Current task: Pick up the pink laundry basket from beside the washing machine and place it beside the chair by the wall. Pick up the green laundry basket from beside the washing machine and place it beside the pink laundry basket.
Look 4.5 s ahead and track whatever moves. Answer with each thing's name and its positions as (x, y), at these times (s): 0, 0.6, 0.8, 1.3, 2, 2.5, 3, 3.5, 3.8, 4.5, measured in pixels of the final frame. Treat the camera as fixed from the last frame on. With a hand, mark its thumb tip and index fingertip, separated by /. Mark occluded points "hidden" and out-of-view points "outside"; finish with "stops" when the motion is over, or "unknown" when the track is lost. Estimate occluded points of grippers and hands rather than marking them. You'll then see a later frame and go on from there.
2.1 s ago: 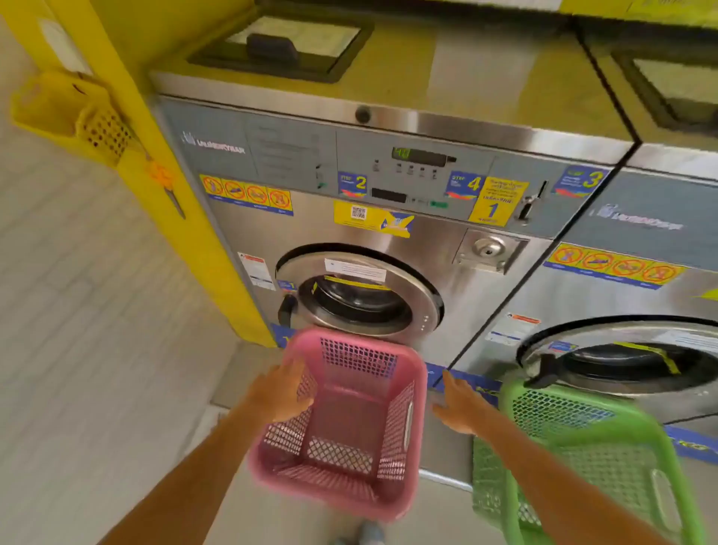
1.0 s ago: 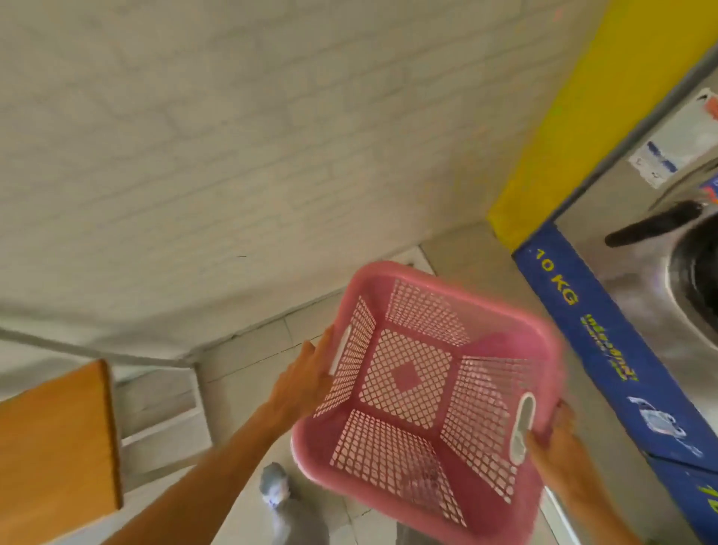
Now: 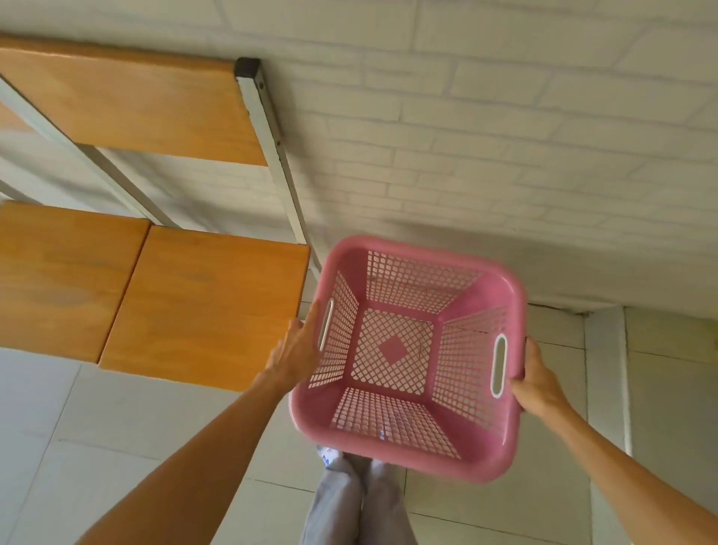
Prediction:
pink laundry basket: (406, 357) (397, 329) (398, 331) (394, 325) stops
left hand: (316, 343)/(320, 296) (333, 329)/(324, 286) (338, 327)/(333, 287) (329, 396)/(303, 321) outside unknown
right hand: (510, 372)/(512, 339) (490, 343)/(493, 312) (480, 344)/(491, 313) (477, 435)/(490, 409) outside unknown

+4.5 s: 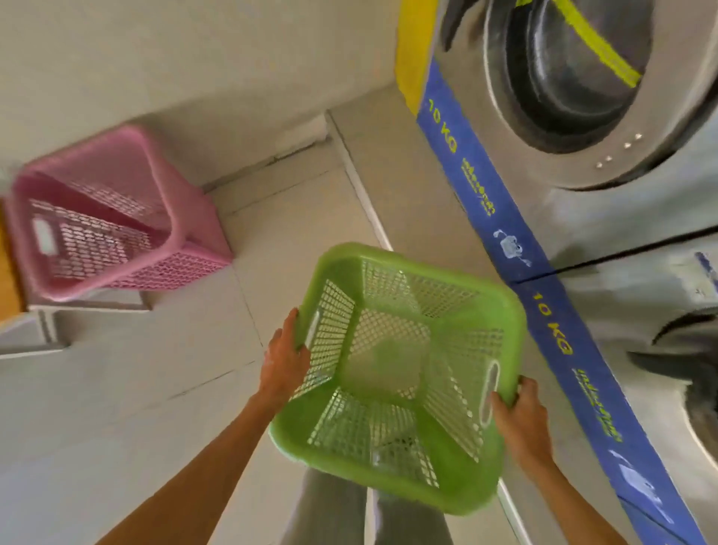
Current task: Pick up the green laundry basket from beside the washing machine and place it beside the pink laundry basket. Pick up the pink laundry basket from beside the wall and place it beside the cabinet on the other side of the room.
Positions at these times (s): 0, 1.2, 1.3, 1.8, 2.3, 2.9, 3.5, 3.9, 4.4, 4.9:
pink laundry basket: (118, 219) (118, 219) (118, 219) (118, 219) (118, 219) (132, 218) outside outside outside outside
green laundry basket: (398, 373) (291, 173) (290, 167) (289, 163) (307, 158) (307, 158) (307, 158) (307, 158) (307, 158) hidden
left hand: (304, 346)/(295, 307) (204, 190)/(185, 158) (203, 183)/(185, 152) (197, 161)/(176, 139) (73, 188)/(42, 174) (26, 228)/(14, 217) outside outside outside unknown
right hand: (490, 398)/(506, 390) (327, 119)/(329, 114) (323, 113)/(326, 108) (312, 108)/(314, 76) (181, 109)/(189, 83) (157, 181)/(162, 163) outside outside outside outside

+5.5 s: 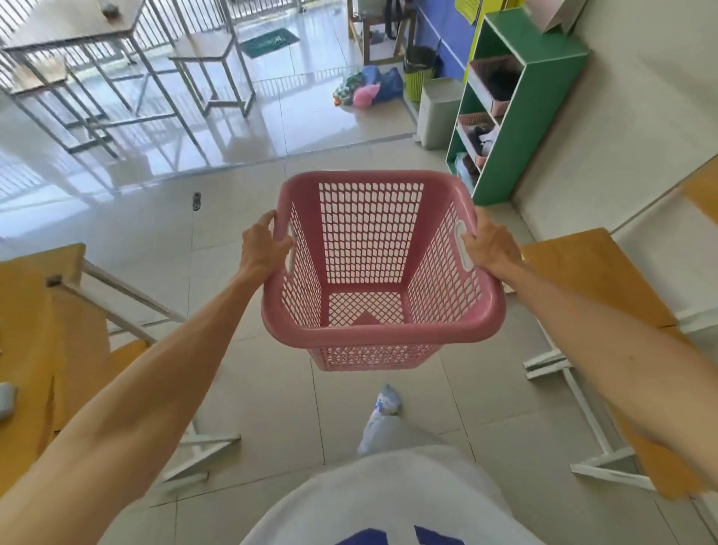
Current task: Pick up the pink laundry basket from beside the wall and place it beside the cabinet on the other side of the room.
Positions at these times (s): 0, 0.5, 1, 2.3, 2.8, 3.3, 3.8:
pink laundry basket: (381, 270) (407, 174) (463, 116) (531, 190) (532, 192) (538, 198) (538, 198)
left hand: (289, 237)/(280, 213) (345, 139)/(334, 120) (424, 71)/(427, 58) (513, 155)/(523, 150) (509, 157)/(526, 150) (537, 122)/(545, 119) (571, 54)/(576, 52)
right hand: (462, 227)/(471, 214) (475, 141)/(489, 143) (529, 107)/(541, 118) (554, 210)/(562, 214) (553, 216)/(563, 219) (553, 162)/(558, 178) (597, 93)/(605, 126)

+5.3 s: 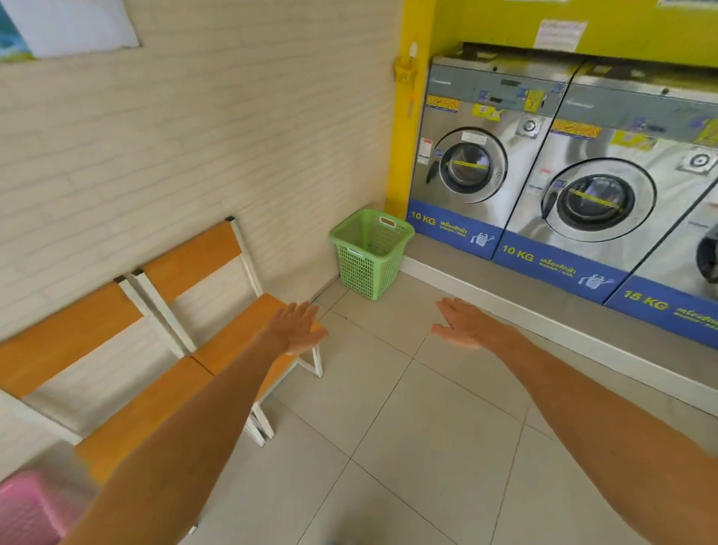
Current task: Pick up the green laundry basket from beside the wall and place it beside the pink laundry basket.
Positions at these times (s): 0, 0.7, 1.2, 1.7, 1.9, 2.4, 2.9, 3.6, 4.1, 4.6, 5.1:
green laundry basket: (371, 252) (371, 252) (371, 252) (371, 252) (371, 252) (371, 252) (375, 263) (377, 239) (394, 277) (368, 342) (251, 479)
left hand: (326, 328)/(316, 304) (388, 211)/(374, 208) (399, 186)/(380, 191) (390, 181)/(369, 194) (383, 189)/(366, 202) (368, 223)/(354, 236) (354, 240)/(350, 248) (373, 205)/(361, 207) (449, 242)/(449, 248) (452, 314)/(458, 333) (325, 515)/outside
right hand: (432, 325)/(439, 302) (440, 206)/(452, 205) (435, 175)/(441, 179) (406, 175)/(406, 177) (398, 177)/(400, 185) (392, 212)/(393, 208) (385, 217)/(389, 218) (370, 174)/(360, 170) (369, 198)/(350, 196) (339, 243)/(313, 238) (186, 354)/(140, 355)

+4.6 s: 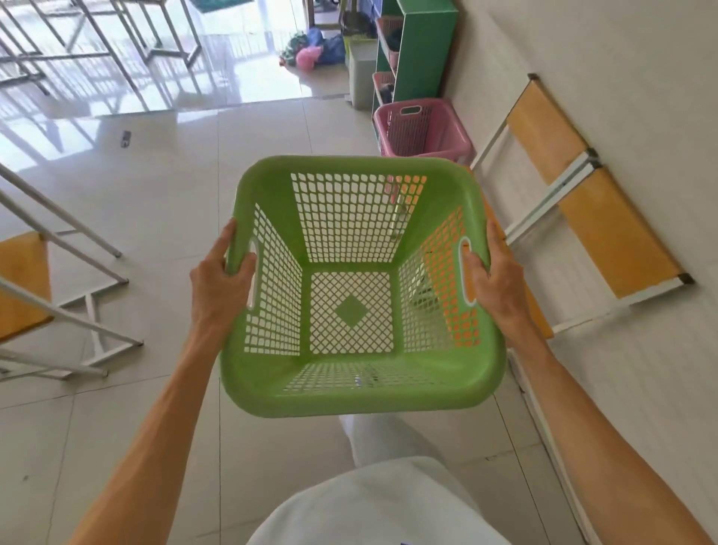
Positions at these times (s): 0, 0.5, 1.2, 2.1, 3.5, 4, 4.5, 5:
green laundry basket: (361, 287) (331, 127) (336, 21) (436, 30) (424, 127) (428, 104) (419, 81) (419, 81)
left hand: (253, 251)/(228, 216) (244, 80)/(223, 53) outside outside (409, 102)/(423, 90) (414, 78)/(423, 74) (423, 27)/(432, 27) outside
right hand: (469, 250)/(493, 218) (405, 76)/(421, 54) (398, 3)/outside (460, 44)/(488, 35) (431, 146)/(447, 147) (432, 117)/(446, 131) (440, 53)/(444, 77) outside

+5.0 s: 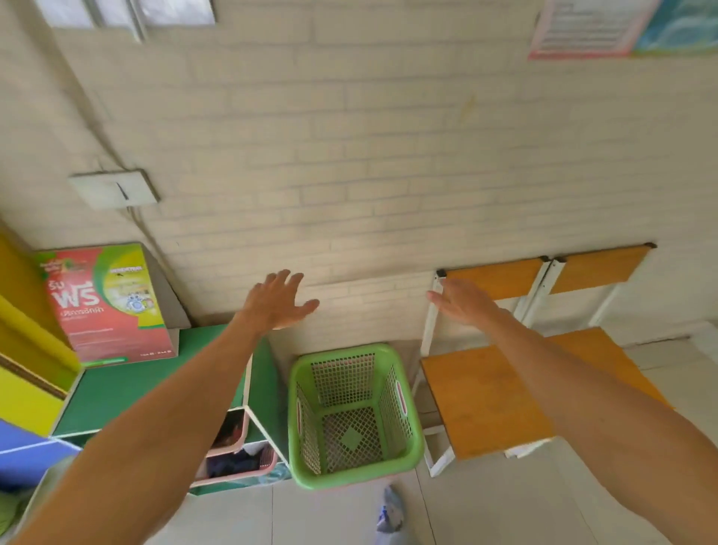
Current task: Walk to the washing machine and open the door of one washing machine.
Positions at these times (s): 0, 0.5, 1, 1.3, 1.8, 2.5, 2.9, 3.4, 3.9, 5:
left hand: (316, 300)/(299, 272) (464, 202)/(448, 163) outside outside outside outside outside outside outside outside
right hand: (428, 293)/(444, 288) (710, 236)/outside outside outside outside outside outside outside outside outside

